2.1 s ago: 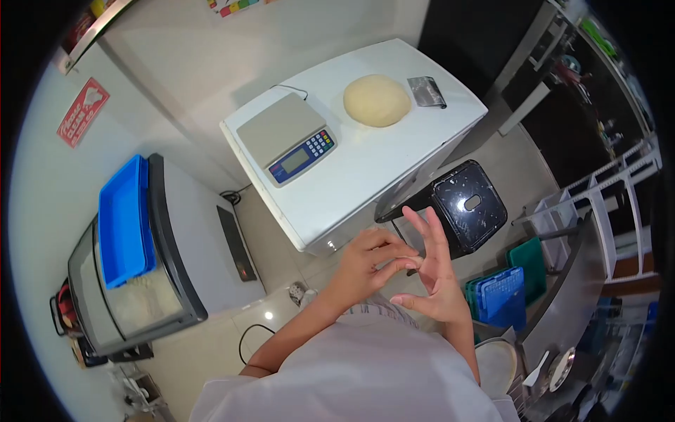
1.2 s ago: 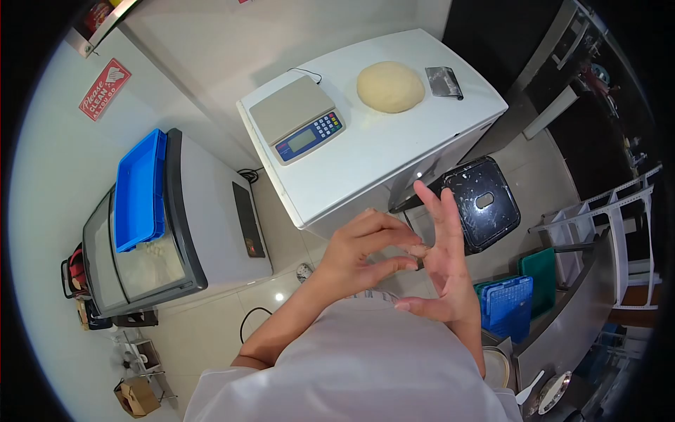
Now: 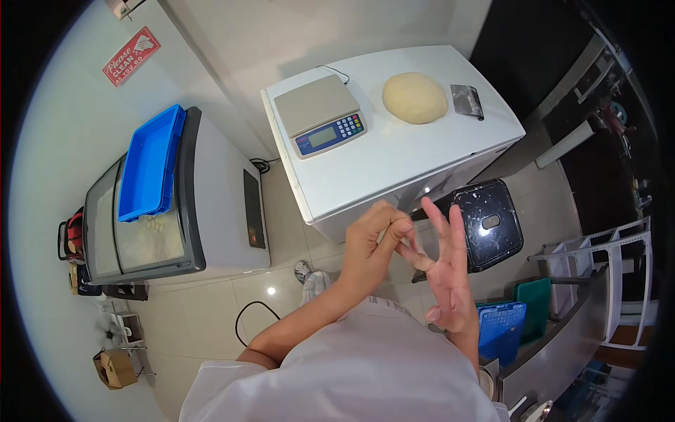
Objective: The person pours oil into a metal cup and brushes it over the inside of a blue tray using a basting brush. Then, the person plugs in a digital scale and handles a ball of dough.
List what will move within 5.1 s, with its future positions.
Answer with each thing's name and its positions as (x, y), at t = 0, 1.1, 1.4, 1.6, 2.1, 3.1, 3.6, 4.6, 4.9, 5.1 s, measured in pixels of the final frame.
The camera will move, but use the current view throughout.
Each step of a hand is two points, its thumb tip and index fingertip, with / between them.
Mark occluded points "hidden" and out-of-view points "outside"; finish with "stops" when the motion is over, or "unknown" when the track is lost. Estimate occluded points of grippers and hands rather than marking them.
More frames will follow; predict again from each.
left hand: (413, 226)/(415, 229) (447, 279)/(432, 295) (443, 284)/(428, 296) (439, 284)/(435, 294) (444, 264)/(448, 251) (375, 268)/(392, 257) (192, 181)/(193, 178) (212, 136)/(215, 138) (222, 149)/(226, 152) (232, 153)/(238, 152)
right hand: (420, 320)/(455, 204) (473, 329)/(472, 224) (490, 299)/(476, 215) (494, 300)/(475, 217) (481, 273)/(486, 217) (374, 253)/(400, 192) (190, 179)/(201, 161) (239, 131)/(242, 141) (265, 124)/(265, 129) (280, 123)/(281, 126)

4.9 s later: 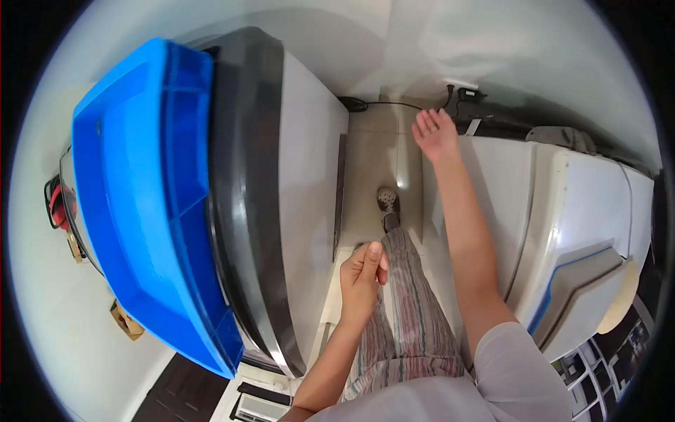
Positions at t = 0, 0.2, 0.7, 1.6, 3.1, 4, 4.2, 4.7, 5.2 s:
black power adapter: (469, 95) (469, 95) (473, 94) (470, 95) (426, 329) (576, 346) stops
left hand: (373, 246)/(385, 258) (391, 237)/(401, 232) (396, 224)/(396, 212) (398, 224)/(406, 228) outside outside outside (592, 406)/(601, 398) (611, 366)/(620, 356)
right hand: (441, 108)/(430, 110) (448, 93)/(443, 93) (463, 93)/(462, 101) (472, 99)/(463, 100) (437, 329)/(425, 319) (559, 396)/(567, 392) (553, 391)/(560, 388) (595, 375)/(604, 366) (637, 295)/(644, 280)

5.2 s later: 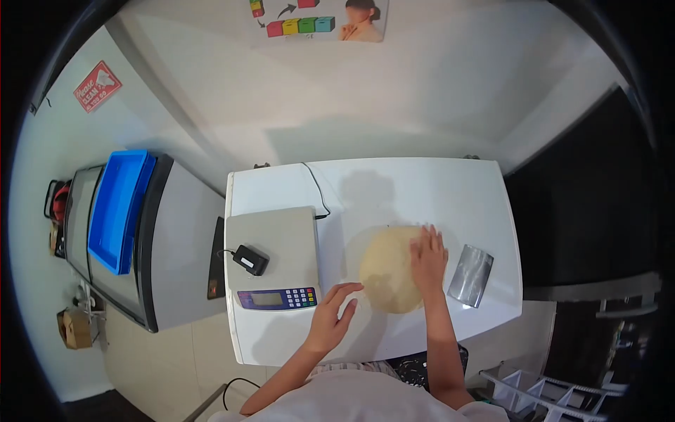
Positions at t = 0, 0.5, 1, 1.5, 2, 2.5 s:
left hand: (354, 303)/(362, 288) (360, 278)/(365, 261) (426, 262)/(427, 236) (398, 272)/(399, 248) (396, 270)/(394, 241) (364, 326)/(341, 300)
right hand: (412, 243)/(424, 227) (402, 254)/(403, 233) (433, 268)/(436, 250) (421, 263)/(424, 243) (418, 252)/(418, 234) (419, 251)/(418, 235)

